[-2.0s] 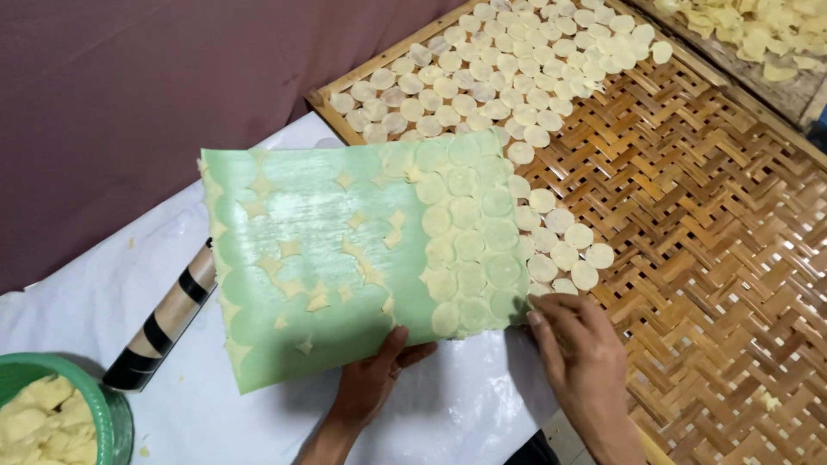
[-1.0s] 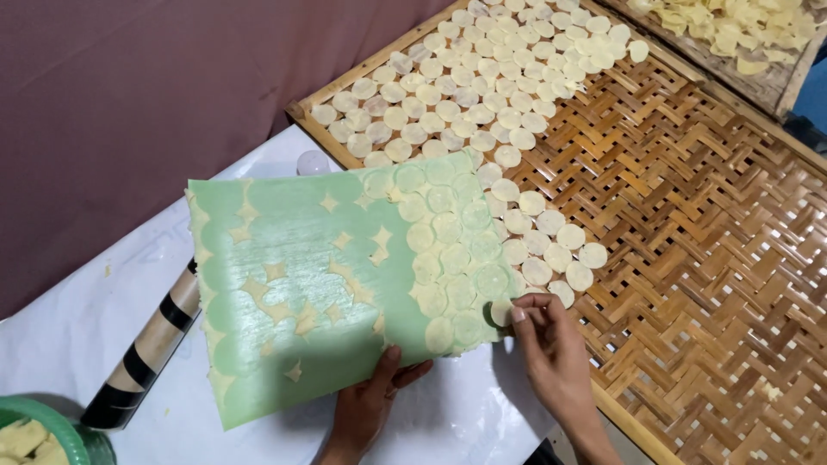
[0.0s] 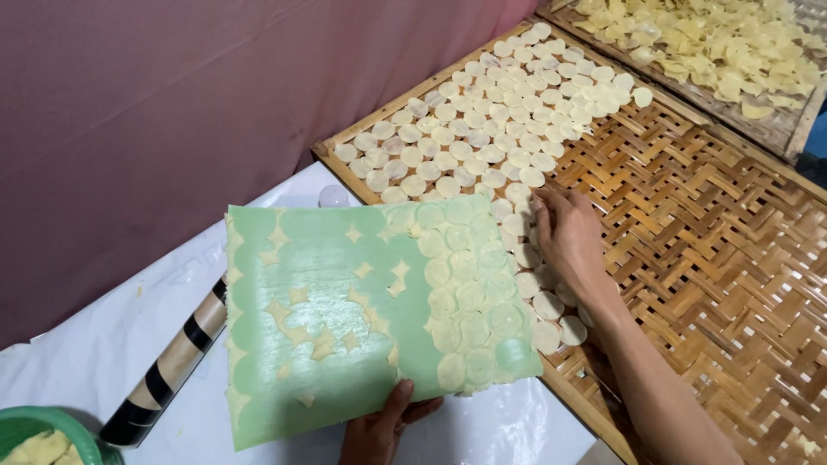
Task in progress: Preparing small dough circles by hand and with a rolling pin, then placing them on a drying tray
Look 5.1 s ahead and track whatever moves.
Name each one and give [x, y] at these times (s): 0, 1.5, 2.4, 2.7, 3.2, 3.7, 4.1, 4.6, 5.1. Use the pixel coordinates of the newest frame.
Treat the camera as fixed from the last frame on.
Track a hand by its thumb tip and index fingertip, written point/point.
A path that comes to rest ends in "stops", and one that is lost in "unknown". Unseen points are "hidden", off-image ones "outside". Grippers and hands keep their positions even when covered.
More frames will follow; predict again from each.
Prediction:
dough circle: [534, 204] [524, 220] stops
dough circle: [479, 366] [484, 361] [509, 339] [445, 375] [450, 368] [419, 383] [440, 376] [434, 374] [450, 360]
left hand: [405, 387]/[403, 357] [412, 391]/[424, 378] [411, 391]/[421, 374] [411, 388]/[423, 369] [413, 393]/[422, 369] [425, 402]/[434, 399] [411, 385]/[424, 368] [416, 390]/[427, 378] [416, 391]/[424, 367]
right hand: [534, 202]/[537, 199] [481, 370]/[487, 344] [503, 344]/[503, 316] [452, 367]/[433, 328] [456, 365]/[458, 327] [436, 376]/[413, 335] [449, 381]/[443, 334] [453, 370]/[428, 322] [454, 361]/[464, 321]

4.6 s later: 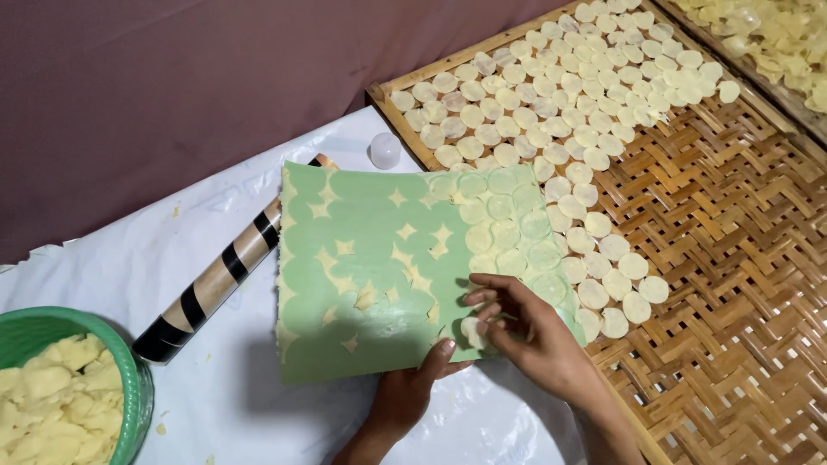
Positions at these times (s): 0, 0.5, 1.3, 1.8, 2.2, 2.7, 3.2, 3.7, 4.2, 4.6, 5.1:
dough circle: [474, 332] [487, 322] [525, 287] [591, 190] [606, 187] [604, 178] [604, 184] [611, 177] stops
dough circle: hidden hidden [488, 331] [486, 334] [484, 334] [484, 335] [486, 337] [489, 335] [494, 341] [502, 347] [501, 342]
dough circle: hidden hidden [481, 297] [476, 299] [476, 299] [475, 300] [477, 302] [483, 302] [487, 306] [490, 312] [494, 307]
dough circle: hidden hidden [478, 265] [474, 268] [474, 268] [473, 270] [475, 271] [480, 269] [485, 273] [491, 282] [494, 276]
dough circle: [478, 239] [477, 239] [474, 236] [470, 238] [470, 238] [470, 239] [472, 242] [477, 240] [484, 242] [491, 251] [492, 247]
left hand: [445, 346]/[454, 338] [447, 347]/[454, 326] [441, 344]/[450, 330] [437, 349]/[437, 319] [435, 348]/[436, 318] [435, 350]/[429, 315] [434, 351]/[435, 319] [442, 351]/[443, 323] [445, 352]/[448, 330] [445, 359]/[446, 337] [450, 356]/[453, 343]
right hand: [489, 332]/[470, 281] [488, 324]/[503, 287] [526, 285]/[520, 282] [595, 190]/[584, 182] [604, 188]/[610, 167] [594, 179]/[602, 162] [605, 183]/[607, 178] [517, 288]/[513, 281] [494, 338]/[502, 339] [505, 342]/[501, 326] [498, 345]/[504, 340]

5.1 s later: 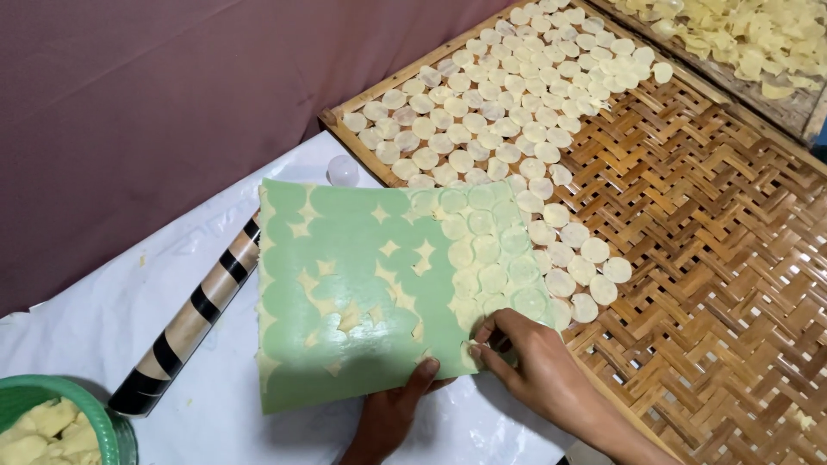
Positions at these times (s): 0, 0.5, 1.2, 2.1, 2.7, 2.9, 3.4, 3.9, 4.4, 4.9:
dough circle: [473, 351] [479, 338] [569, 194] [562, 198] stops
dough circle: [469, 314] [469, 312] [470, 317] [472, 318] [472, 323] [468, 357] [502, 312] [578, 213] stops
left hand: [431, 369]/[435, 355] [426, 367]/[415, 333] [428, 368]/[426, 344] [433, 374]/[436, 357] [434, 376]/[441, 367] [437, 375]/[442, 362] [434, 375]/[439, 370] [428, 371]/[425, 350] [429, 372]/[432, 357] [434, 373]/[441, 367]
right hand: [474, 352]/[480, 347] [486, 337]/[476, 333] [573, 189]/[573, 188] [477, 336]/[488, 326] [478, 320]/[472, 310] [468, 346]/[454, 338] [520, 295]/[509, 279] [584, 206]/[582, 194] [570, 243]/[566, 223] [504, 319]/[509, 310]

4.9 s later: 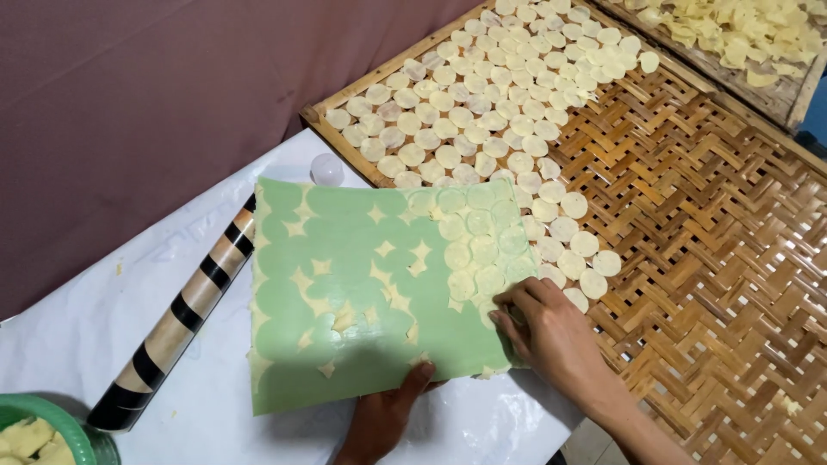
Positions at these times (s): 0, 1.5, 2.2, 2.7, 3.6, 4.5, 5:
dough circle: [494, 311] [595, 216] stops
dough circle: [461, 285] [464, 282] [465, 282] [465, 282] [470, 288] [445, 335] [451, 327]
left hand: [426, 369]/[433, 363] [425, 366]/[425, 349] [429, 368]/[427, 347] [432, 369]/[435, 366] [430, 370]/[432, 360] [432, 370]/[432, 352] [427, 367]/[431, 359]
right hand: [496, 313]/[501, 303] [604, 212]/[603, 206] [475, 284]/[469, 270] [476, 297]/[466, 281] [485, 288]/[463, 274] [465, 318]/[451, 326] [462, 315]/[453, 322]

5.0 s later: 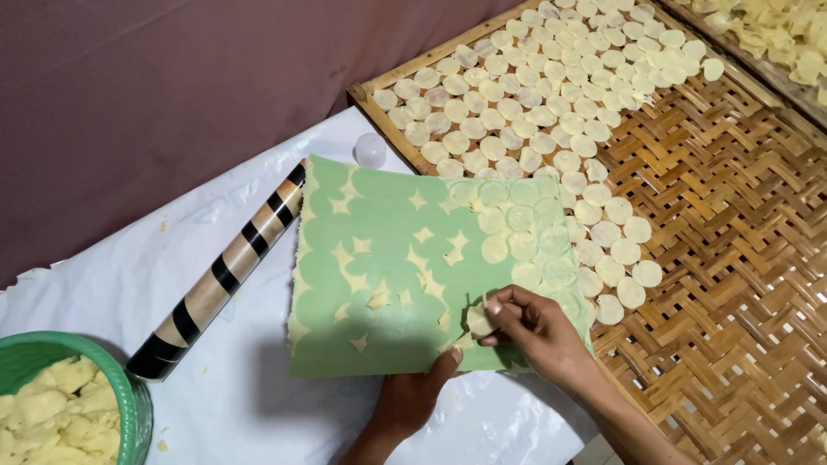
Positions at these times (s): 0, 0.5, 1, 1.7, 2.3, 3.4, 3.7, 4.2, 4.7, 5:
green plastic sheet: [434, 271] [436, 271] [435, 269] [422, 278] [456, 277] [442, 322] [448, 316] [434, 314] stops
dough circle: [481, 319] [495, 338] [498, 343] [653, 236] [668, 234] [678, 244] stops
dough circle: [495, 248] [495, 248] [494, 246] [493, 245] [528, 269] [514, 326] [519, 329] [531, 336] [538, 329] [545, 292]
dough circle: [522, 245] [523, 245] [523, 244] [520, 244] [556, 276] hidden hidden hidden hidden hidden
left hand: [450, 358]/[454, 351] [461, 365]/[452, 345] [449, 353]/[450, 367] [437, 357]/[433, 345] [441, 357]/[447, 350] [410, 389]/[417, 360] [417, 389]/[419, 367] [409, 404]/[401, 364] [410, 407]/[400, 362] [413, 405]/[407, 362]
right hand: [490, 310]/[480, 317] [478, 341]/[486, 340] [486, 346]/[491, 332] [655, 238]/[655, 236] [677, 235]/[687, 223] [485, 374]/[494, 373] [539, 343]/[539, 328] [523, 333]/[533, 331] [527, 334]/[531, 337] [554, 293]/[547, 295]

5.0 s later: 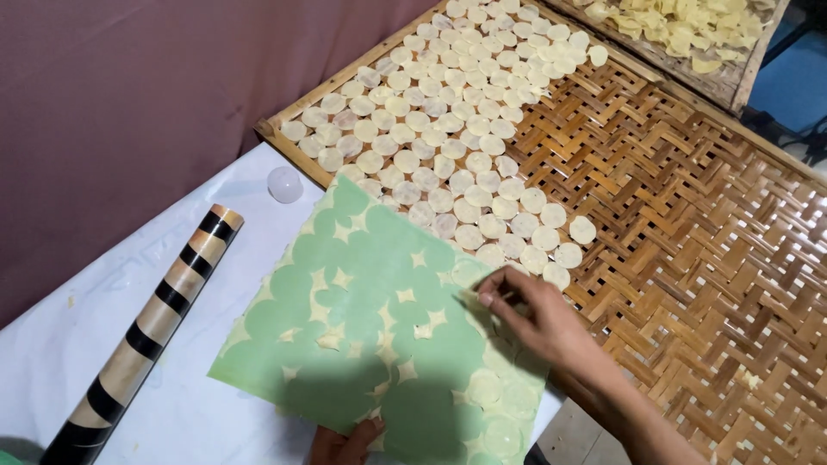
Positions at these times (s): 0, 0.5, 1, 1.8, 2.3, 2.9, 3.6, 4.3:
green plastic sheet: [385, 329] [394, 330] [368, 318] [384, 312] stops
dough circle: [476, 298] [535, 178] stops
dough circle: hidden [482, 314] [467, 296] [482, 294] [491, 285] [523, 229] [560, 189] [560, 189]
dough circle: hidden [512, 327] [499, 307] hidden hidden [507, 302] stops
left hand: [375, 430]/[365, 387] [373, 415]/[362, 379] [353, 424]/[345, 383] [371, 403]/[365, 369] [369, 402]/[364, 370] [370, 399]/[363, 367] [369, 405]/[367, 377] [372, 408]/[369, 371]
right hand: [487, 296]/[482, 299] [540, 175]/[545, 170] [503, 269]/[496, 259] [478, 294]/[483, 293] [482, 294]/[487, 277] [532, 223]/[531, 222] [556, 223]/[560, 205] [511, 309]/[519, 301]

